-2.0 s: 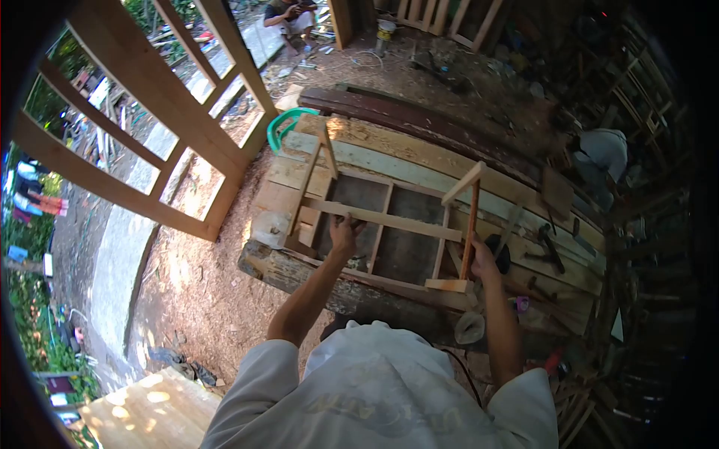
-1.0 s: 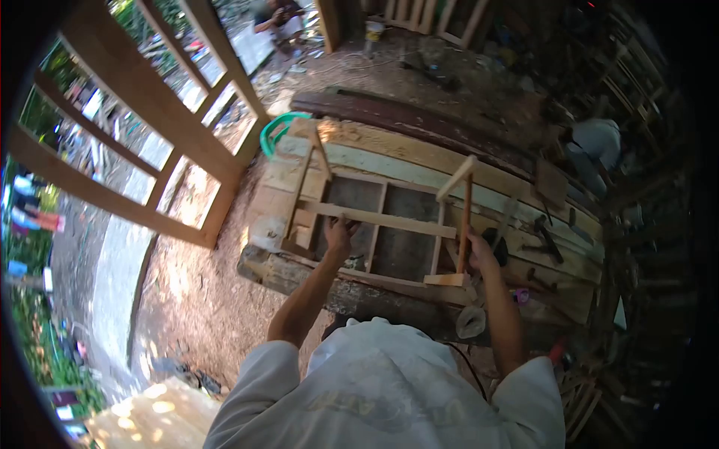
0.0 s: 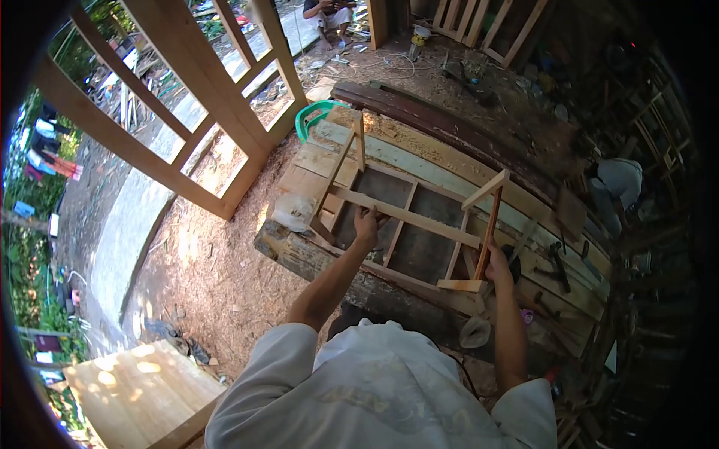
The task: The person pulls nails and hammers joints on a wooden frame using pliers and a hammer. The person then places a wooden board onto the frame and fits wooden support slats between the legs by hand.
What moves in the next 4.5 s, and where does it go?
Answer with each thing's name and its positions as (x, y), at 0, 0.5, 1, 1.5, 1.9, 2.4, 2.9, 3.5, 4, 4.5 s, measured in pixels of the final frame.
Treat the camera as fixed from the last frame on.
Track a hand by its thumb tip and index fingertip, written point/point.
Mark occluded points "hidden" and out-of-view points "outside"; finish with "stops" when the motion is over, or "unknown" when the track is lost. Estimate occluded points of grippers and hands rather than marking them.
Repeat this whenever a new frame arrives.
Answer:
small wooden table with dark top: (402, 222) (404, 220) (405, 225) (405, 225) (405, 225) (398, 226) (408, 206) (419, 187) (430, 175) (409, 190)
light wooden slat: (407, 217) (411, 214) (404, 180) (406, 210) (431, 207) (509, 219) (542, 221) (532, 185) (548, 147) (526, 166)
left hand: (372, 205)/(370, 202) (377, 204)/(374, 200) (392, 172)/(389, 170) (376, 199)/(380, 198) (370, 247)/(366, 242) (327, 225)/(323, 223) (350, 127)/(338, 133) (337, 148)/(336, 155) (355, 112)/(350, 103) (352, 85)/(343, 93)
right hand: (490, 236)/(480, 240) (488, 236)/(487, 234) (456, 237)/(459, 217) (461, 242)/(461, 224) (481, 254)/(486, 238) (494, 269)/(490, 264) (525, 236)/(516, 235) (506, 215)/(505, 219) (542, 166)/(539, 175) (524, 155)/(519, 159)

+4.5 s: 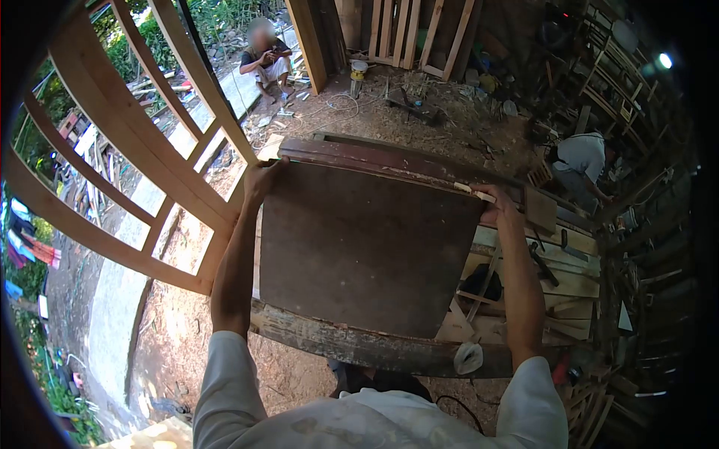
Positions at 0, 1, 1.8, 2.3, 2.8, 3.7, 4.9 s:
small wooden table with dark top: (365, 245) (376, 194) (371, 190) stops
light wooden slat: (476, 193) (482, 199) (392, 337) (376, 270) (368, 263) (368, 242) (363, 229)
left hand: (283, 159)/(278, 166) (299, 190)/(283, 181) (395, 365)/(410, 347) (367, 278)/(374, 270) (352, 261)/(358, 256) (353, 245)/(358, 239) (366, 233)/(371, 230)
right hand: (472, 183)/(467, 188) (481, 239)/(475, 248) (428, 383)/(431, 374) (395, 291)/(392, 272) (380, 282)/(381, 270) (376, 266)/(389, 244) (385, 248)/(399, 231)

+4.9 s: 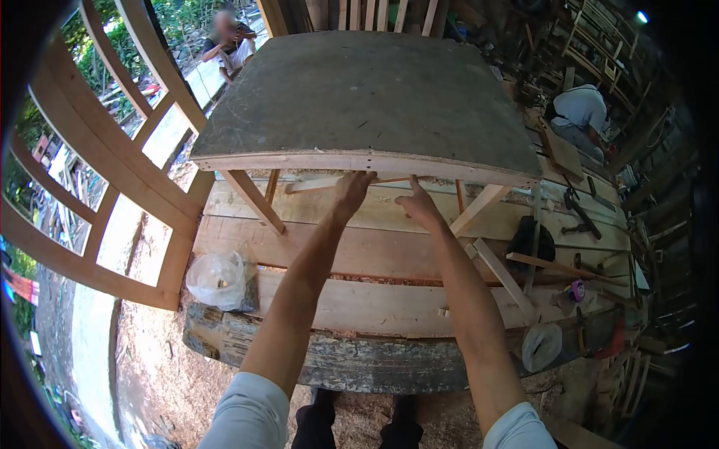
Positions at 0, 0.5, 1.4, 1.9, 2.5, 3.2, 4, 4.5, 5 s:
small wooden table with dark top: (368, 103) (368, 103) (368, 103) (367, 103) (367, 40) (389, 66) (395, 104) stops
light wooden slat: (359, 180) (365, 186) (374, 199) (374, 199) (374, 199) (374, 199) (374, 199) (378, 231) (410, 342)
left hand: (367, 179)/(374, 176) (340, 214)/(351, 206) (380, 355)/(353, 323) (197, 144)/(197, 170) (267, 77)/(252, 85) (262, 58)/(252, 68) (341, 110)/(337, 87) (345, 230)/(354, 219) (402, 315)/(401, 311)
right hand: (399, 201)/(414, 176) (426, 277)/(434, 241) (535, 253)/(521, 236) (514, 120)/(507, 139) (491, 22)/(486, 38) (494, 29)/(501, 50) (460, 92)/(461, 87) (405, 241)/(406, 227) (449, 413)/(465, 397)

